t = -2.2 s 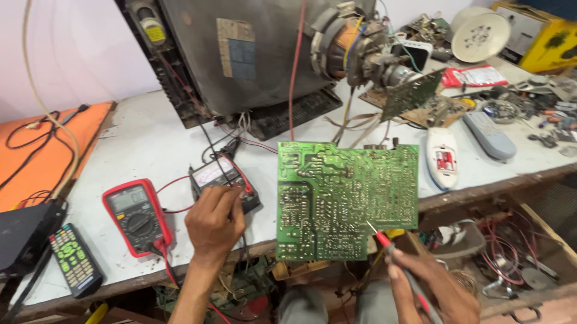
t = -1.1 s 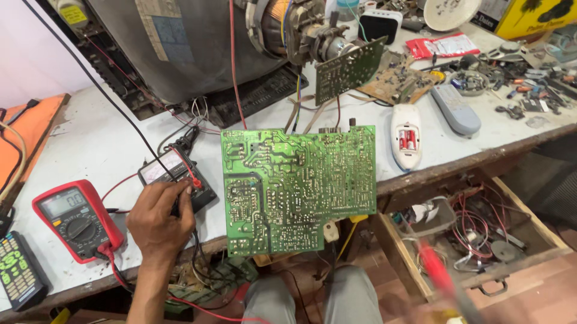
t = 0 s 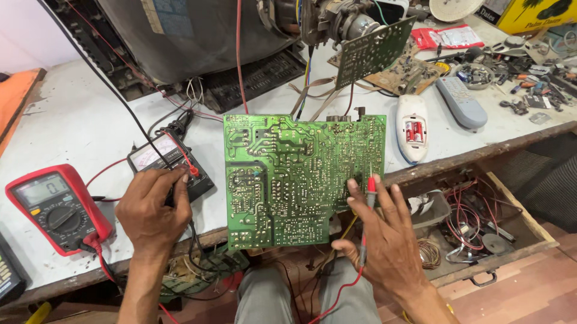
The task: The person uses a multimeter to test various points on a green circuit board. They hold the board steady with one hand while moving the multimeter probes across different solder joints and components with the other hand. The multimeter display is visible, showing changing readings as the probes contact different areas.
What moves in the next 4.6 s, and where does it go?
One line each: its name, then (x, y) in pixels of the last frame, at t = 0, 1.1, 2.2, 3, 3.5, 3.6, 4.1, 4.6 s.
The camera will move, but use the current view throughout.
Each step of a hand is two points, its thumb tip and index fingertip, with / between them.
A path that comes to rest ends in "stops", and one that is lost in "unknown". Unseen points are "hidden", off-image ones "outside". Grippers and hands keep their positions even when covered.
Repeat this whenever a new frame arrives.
red and grey multimeter probe: (368, 216) (373, 202) (373, 216) (366, 228) (383, 242) (375, 239) (357, 206) (361, 200)
right hand: (332, 243)/(354, 199) (338, 222)/(363, 184) (338, 235)/(361, 197) (337, 242)/(353, 211) (381, 247)/(375, 204) (379, 233)/(363, 202) (344, 193)/(349, 175) (348, 194)/(353, 174)

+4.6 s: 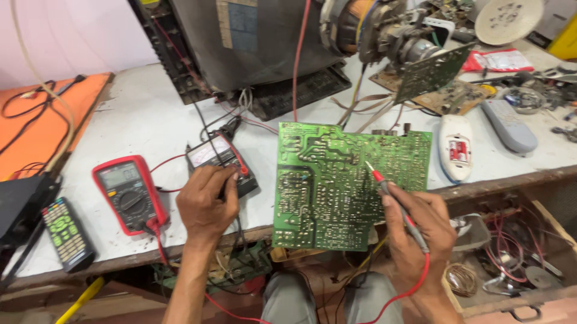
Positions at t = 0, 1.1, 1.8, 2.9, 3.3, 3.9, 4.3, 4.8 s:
red and grey multimeter probe: (398, 209) (400, 209) (397, 213) (393, 216) (388, 217) (389, 225) stops
right hand: (385, 202)/(392, 184) (389, 201)/(395, 183) (386, 202)/(389, 185) (380, 203)/(382, 187) (375, 206)/(377, 190) (376, 208)/(377, 197) stops

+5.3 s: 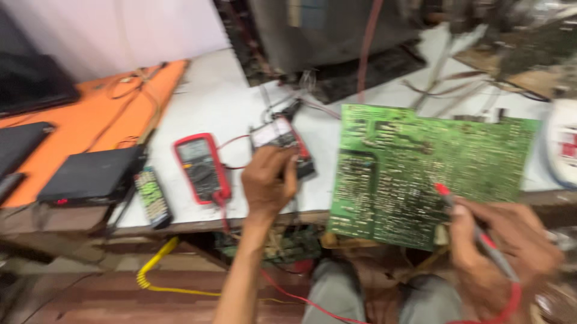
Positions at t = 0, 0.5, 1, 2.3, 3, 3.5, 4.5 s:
red and grey multimeter probe: (476, 231) (471, 232) (466, 234) (467, 225) (474, 223) (469, 217) (472, 221)
right hand: (460, 209)/(462, 202) (456, 209)/(460, 202) (451, 213)/(456, 199) (449, 206)/(457, 190) (457, 205)/(465, 189) (452, 200)/(460, 189) (456, 206)/(464, 189)

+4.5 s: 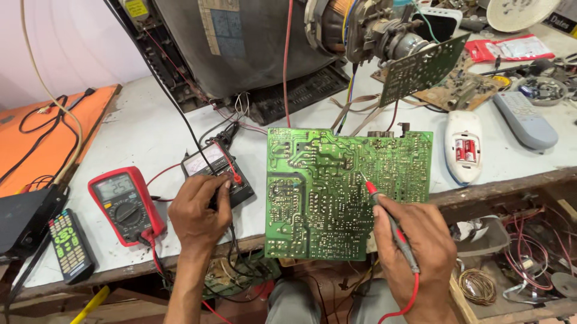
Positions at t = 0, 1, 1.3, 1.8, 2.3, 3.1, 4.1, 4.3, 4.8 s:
red and grey multimeter probe: (392, 225) (388, 214) (394, 213) (392, 216) (393, 222) (387, 224) (390, 218) (390, 218) (388, 223)

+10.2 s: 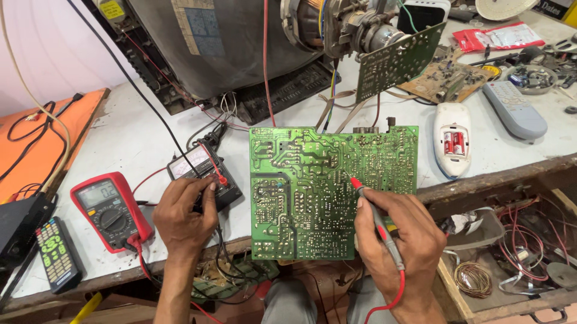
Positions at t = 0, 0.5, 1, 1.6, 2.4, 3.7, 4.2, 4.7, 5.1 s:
red and grey multimeter probe: (378, 222) (382, 216) (382, 216) (382, 220) (374, 217) (373, 218) (373, 215) (367, 210) (367, 212)
right hand: (364, 203)/(367, 190) (364, 196)/(371, 189) (365, 197)/(371, 188) (368, 201)/(373, 187) (358, 204)/(364, 187) (359, 206)/(363, 186) (359, 202)/(363, 183) (353, 200)/(356, 183) (354, 201)/(355, 184)

